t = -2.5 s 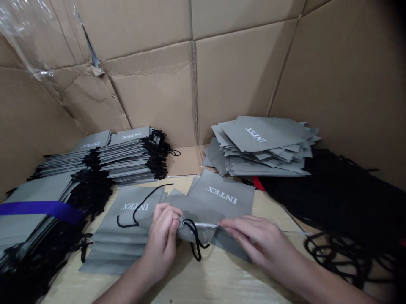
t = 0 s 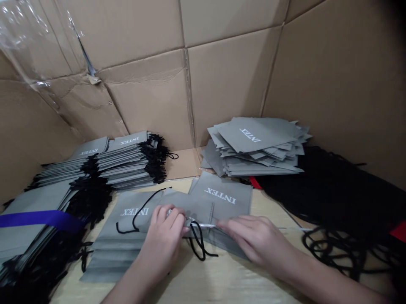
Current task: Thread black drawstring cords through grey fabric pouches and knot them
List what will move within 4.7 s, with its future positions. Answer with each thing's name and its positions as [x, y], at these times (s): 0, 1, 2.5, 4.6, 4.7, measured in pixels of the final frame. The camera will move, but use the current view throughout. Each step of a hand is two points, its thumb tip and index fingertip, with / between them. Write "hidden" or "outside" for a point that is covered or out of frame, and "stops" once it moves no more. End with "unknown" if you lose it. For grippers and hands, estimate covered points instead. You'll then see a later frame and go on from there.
grey fabric pouch: [189, 213] [186, 215] [187, 215] [170, 224] [172, 224]
black drawstring cord: [199, 241] [206, 246] [201, 248] [196, 226] [196, 229]
long wire threading needle: [260, 227] [255, 235] [288, 252] [220, 209] [221, 211]
left hand: [183, 225]/[188, 228] [191, 230]/[186, 235] [182, 230]/[185, 242] [157, 212]/[156, 210] [159, 211]/[160, 214]
right hand: [231, 227]/[217, 227] [218, 234]/[215, 241] [224, 240]/[204, 231] [223, 210]/[231, 222] unknown

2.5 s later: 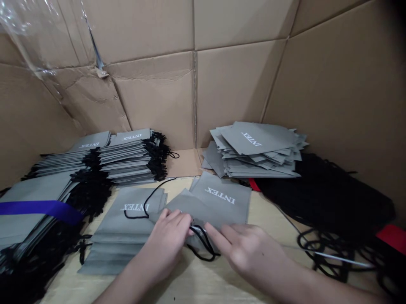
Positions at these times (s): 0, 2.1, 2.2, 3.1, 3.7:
grey fabric pouch: [190, 211] [175, 218] [176, 218] [192, 228] [182, 215]
black drawstring cord: [204, 243] [201, 221] [200, 224] [211, 230] [215, 224]
long wire threading needle: [289, 247] [224, 207] [224, 208] [224, 220] [226, 204]
left hand: [185, 225]/[188, 237] [163, 206]/[161, 204] [165, 206]/[164, 209] [181, 218]/[180, 220] [157, 202]/[156, 198]
right hand: [227, 236]/[207, 227] [227, 207]/[233, 220] unknown

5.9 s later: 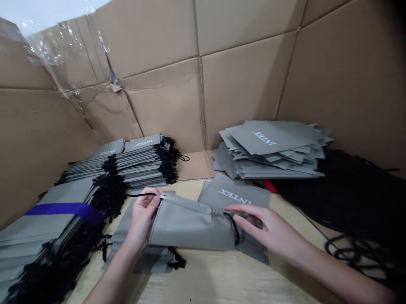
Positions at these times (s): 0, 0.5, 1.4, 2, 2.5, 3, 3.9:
grey fabric pouch: [192, 225] [196, 235] [204, 247] [214, 238] [202, 253] [204, 248] [216, 244]
black drawstring cord: [235, 230] [149, 208] [155, 226] [163, 199] [249, 224] [263, 251] [265, 249]
long wire threading needle: [233, 213] [238, 223] [235, 218] [242, 211] [240, 220] [241, 212] [253, 207]
left hand: [163, 195]/[158, 196] [164, 200]/[156, 202] [171, 205]/[163, 214] [126, 182]/[132, 214] [180, 222]/[171, 233] [183, 221]/[176, 231] [189, 220]/[187, 229]
right hand: [234, 216]/[227, 214] [229, 222]/[234, 230] [229, 216]/[230, 222] [241, 220]/[246, 221] [240, 225]/[239, 226] [242, 211]/[239, 213] [258, 213]/[260, 212]

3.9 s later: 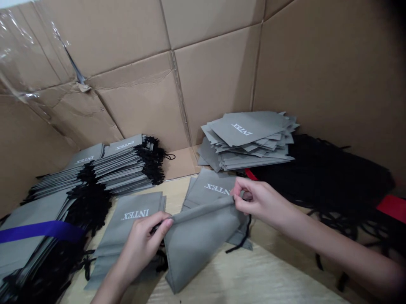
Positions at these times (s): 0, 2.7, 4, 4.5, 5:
grey fabric pouch: [200, 239] [209, 218] [204, 215] [204, 216] [206, 220]
black drawstring cord: [244, 236] [256, 223] [253, 217] [255, 217] [163, 196]
long wire threading needle: [232, 197] [222, 189] [220, 191] [222, 192] [231, 192]
left hand: [172, 220]/[172, 229] [145, 202]/[149, 206] [160, 204]/[163, 198] [160, 204]/[163, 202] [164, 205]/[162, 194]
right hand: [238, 202]/[239, 201] [235, 190]/[241, 189] [229, 193]/[237, 193] [232, 194]/[238, 193] [235, 195]/[239, 195]

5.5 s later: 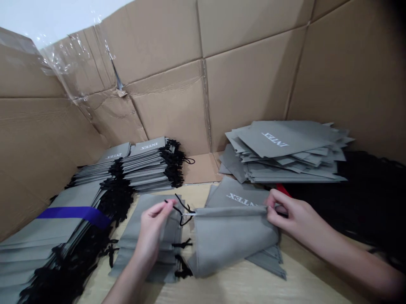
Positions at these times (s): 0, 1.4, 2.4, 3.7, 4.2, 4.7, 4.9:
grey fabric pouch: [232, 238] [220, 248] [218, 241] [197, 234] [198, 234] [192, 240] [187, 234]
black drawstring cord: [182, 208] [259, 207] [261, 204] hidden hidden hidden [211, 203]
long wire threading needle: [263, 209] [273, 206] [275, 189] hidden hidden hidden [351, 253]
left hand: [173, 202]/[175, 202] [196, 224]/[194, 234] [192, 217]/[184, 236] [175, 215]/[172, 216] [179, 218]/[175, 222] [172, 217]/[171, 216] [164, 212]/[165, 209]
right hand: [267, 211]/[271, 212] [260, 208]/[255, 196] [292, 177]/[288, 184] unknown

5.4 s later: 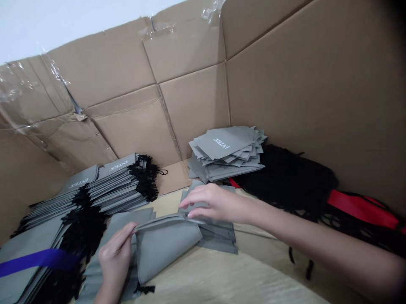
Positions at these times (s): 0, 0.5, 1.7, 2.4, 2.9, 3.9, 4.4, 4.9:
grey fabric pouch: [166, 245] [167, 249] [174, 243] [175, 248] [174, 257] [185, 255] [191, 259] [198, 252]
black drawstring cord: hidden hidden hidden [131, 242] [125, 246] [197, 196] [197, 204] [142, 264]
long wire threading needle: [257, 236] [250, 251] [247, 257] [255, 228] [250, 224] [223, 177] [216, 187] [219, 187]
left hand: [130, 231]/[137, 225] [134, 232]/[141, 227] [167, 227]/[167, 207] [177, 219]/[179, 226] [177, 221]/[179, 232] [165, 224]/[156, 239] [160, 226]/[161, 241] [160, 230]/[151, 243]
right hand: [189, 218]/[179, 210] [191, 223]/[181, 220] [192, 211]/[190, 218] [187, 212]/[190, 222] [185, 220]/[181, 221] [208, 192]/[206, 186] [214, 182]/[213, 185] [220, 180]/[222, 181]

